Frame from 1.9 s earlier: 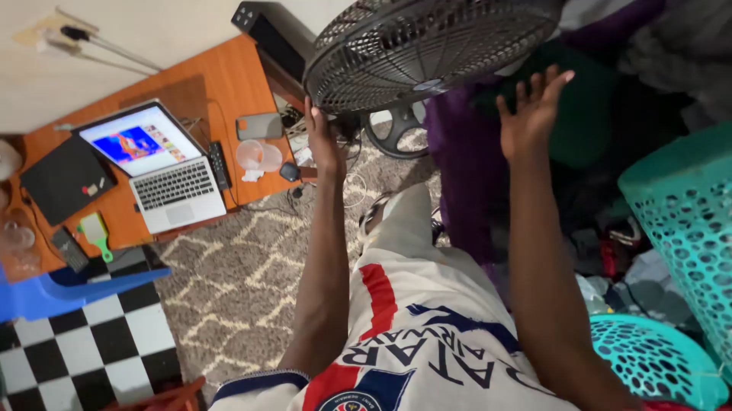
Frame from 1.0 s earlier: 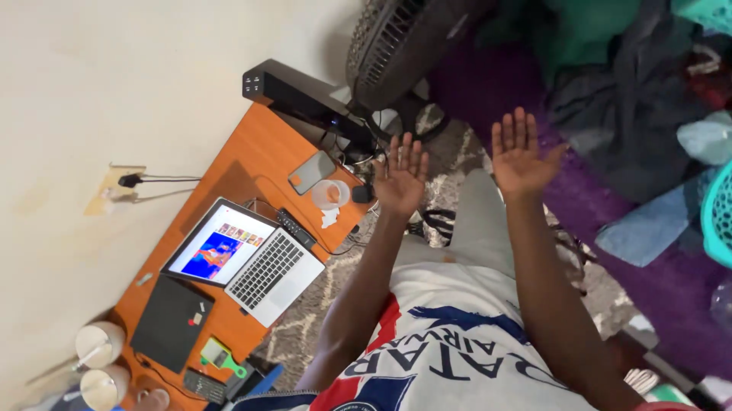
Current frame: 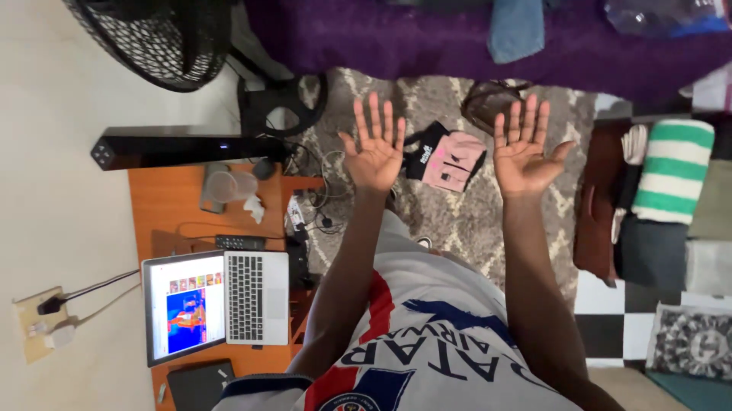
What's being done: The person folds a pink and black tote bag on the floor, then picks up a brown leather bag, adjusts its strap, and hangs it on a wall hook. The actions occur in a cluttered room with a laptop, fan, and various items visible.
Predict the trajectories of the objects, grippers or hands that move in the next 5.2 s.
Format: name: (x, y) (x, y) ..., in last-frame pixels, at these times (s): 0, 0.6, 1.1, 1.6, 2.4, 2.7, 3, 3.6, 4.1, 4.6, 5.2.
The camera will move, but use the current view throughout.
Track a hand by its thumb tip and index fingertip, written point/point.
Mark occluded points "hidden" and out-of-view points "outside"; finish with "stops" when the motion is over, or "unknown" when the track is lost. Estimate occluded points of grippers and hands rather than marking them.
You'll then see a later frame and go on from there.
pink and black tote bag: (446, 158) (446, 158) (446, 158) (452, 156) (444, 181) (429, 203) (447, 207) (459, 192) (469, 211) (512, 202) (488, 231)
left hand: (338, 131)/(357, 101) (345, 154)/(364, 133) (360, 176)/(369, 183) (375, 155)/(374, 154) (463, 217)/(460, 201) (445, 235)/(431, 197) (414, 235)/(404, 209) (499, 211)/(499, 185) (454, 184)/(449, 170) (453, 154)/(450, 107) (439, 187)/(447, 180)
right hand: (578, 139)/(546, 102) (569, 200)/(538, 163) (480, 174)/(462, 155) (465, 173)/(447, 161) (458, 192)/(451, 194) (466, 195)/(461, 191) (487, 218)/(482, 221) (547, 226)/(539, 219) (547, 233)/(530, 226) (673, 265)/(628, 231) (580, 278)/(577, 263)

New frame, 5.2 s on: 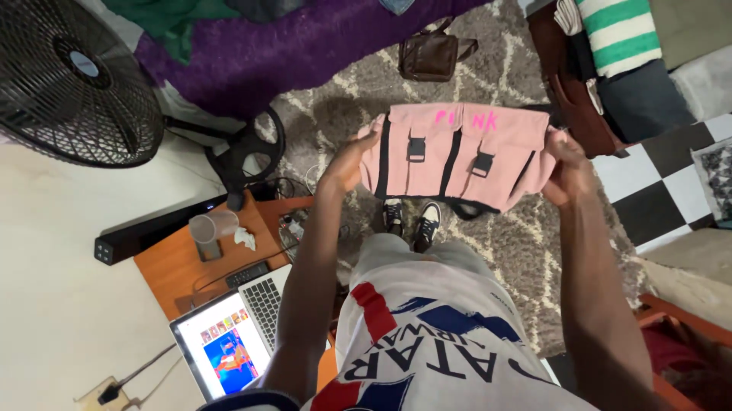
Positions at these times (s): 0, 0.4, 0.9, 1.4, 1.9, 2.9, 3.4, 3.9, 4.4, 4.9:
pink and black tote bag: (455, 153) (445, 139) (452, 121) (446, 98) (457, 106) (499, 129) (527, 141) (536, 152) (439, 125) (423, 147)
left hand: (375, 130)/(383, 123) (368, 118)/(368, 115) (365, 118)/(353, 91) (368, 101)/(358, 65) (363, 82)/(362, 68) (498, 186)/(537, 173) (426, 128)/(433, 148) (411, 100)/(429, 96) (487, 171)/(476, 167) (372, 126)/(379, 117)
right hand: (541, 139)/(533, 129) (534, 127)/(528, 127) (532, 125)/(538, 114) (503, 120)/(537, 67) (555, 78)/(553, 66) (549, 107)/(513, 94) (575, 114)/(550, 112) (603, 133)/(569, 120) (462, 124)/(482, 75) (477, 147)/(472, 137)

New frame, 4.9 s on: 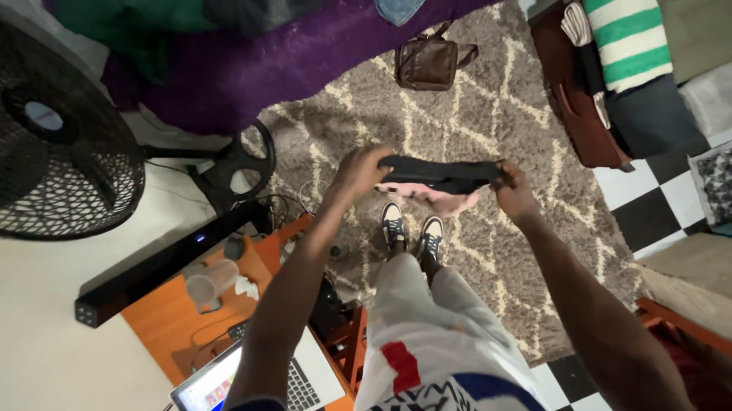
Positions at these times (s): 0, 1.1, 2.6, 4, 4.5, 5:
pink and black tote bag: (437, 183) (465, 156) (465, 156) (464, 169) (463, 172) (461, 165)
left hand: (387, 170)/(394, 159) (446, 211)/(444, 201) (441, 182)/(444, 167) (430, 187)/(430, 186) (432, 168)/(429, 162) (427, 158)/(420, 156)
right hand: (494, 181)/(489, 172) (484, 223)/(488, 207) (479, 186)/(477, 166) (496, 192)/(485, 183) (499, 171)/(496, 174) (497, 154)/(499, 159)

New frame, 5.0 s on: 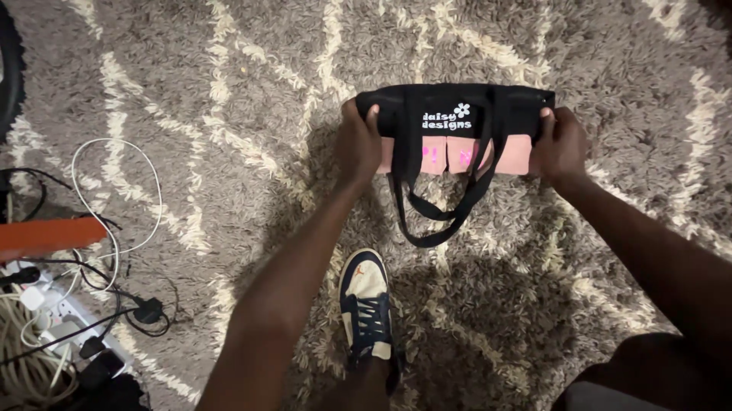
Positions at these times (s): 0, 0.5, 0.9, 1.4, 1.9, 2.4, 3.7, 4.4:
left hand: (374, 107)/(359, 103) (378, 129)/(369, 98) (421, 146)/(400, 140) (426, 163)/(407, 140) (409, 167)/(382, 133) (425, 215)/(395, 151) (382, 139)/(388, 126) (411, 170)/(395, 120)
right hand: (544, 109)/(547, 126) (515, 141)/(525, 123) (491, 135)/(489, 143) (495, 145)/(489, 147) (498, 148)/(493, 144) (501, 150)/(516, 147) (508, 154)/(510, 127) (511, 142)/(524, 135)

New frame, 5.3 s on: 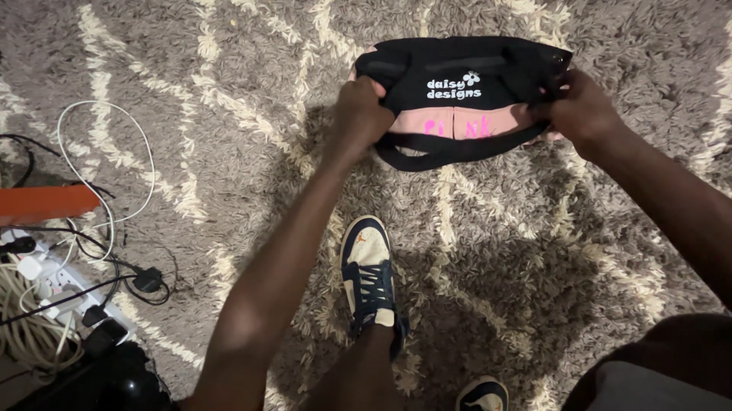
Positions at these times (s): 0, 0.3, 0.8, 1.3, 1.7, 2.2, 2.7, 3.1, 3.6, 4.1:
pink and black tote bag: (460, 94) (461, 93) (469, 88) (466, 90) (470, 91) (464, 85) (461, 88) (464, 86) (468, 88) (486, 89)
left hand: (384, 116)/(377, 95) (396, 124)/(390, 94) (392, 77)/(380, 41) (384, 102)/(370, 62) (412, 89)/(381, 47) (446, 99)/(431, 49) (436, 96)/(428, 52) (393, 96)/(339, 81) (396, 89)/(382, 68) (459, 82)/(425, 43)
right hand: (531, 109)/(541, 87) (525, 122)/(522, 115) (566, 83)/(573, 72) (544, 108)/(543, 101) (561, 76)/(594, 57) (461, 92)/(472, 47) (509, 91)/(524, 49) (483, 65)/(500, 20) (494, 75)/(485, 40) (497, 85)/(469, 66)

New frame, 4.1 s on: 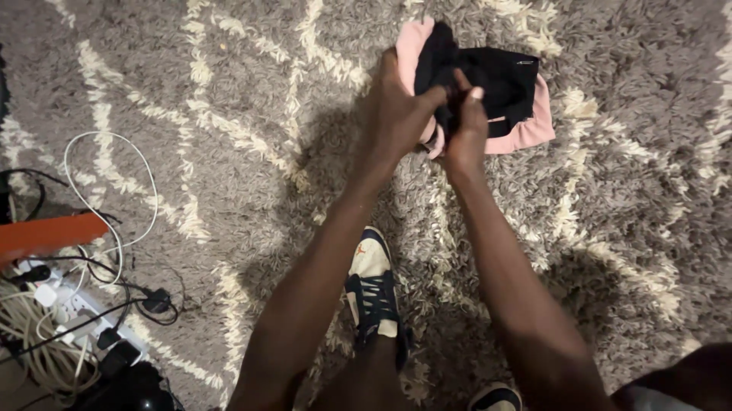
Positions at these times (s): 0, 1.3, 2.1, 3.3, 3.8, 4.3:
pink and black tote bag: (471, 94) (491, 97) (491, 94) (473, 141) outside hidden
left hand: (441, 89)/(405, 53) (496, 95)/(493, 56) (491, 89)/(460, 42) (424, 81)/(420, 125) unknown
right hand: (482, 89)/(455, 70) (501, 80)/(509, 48) (509, 77)/(527, 42) (536, 93)/(518, 105) unknown

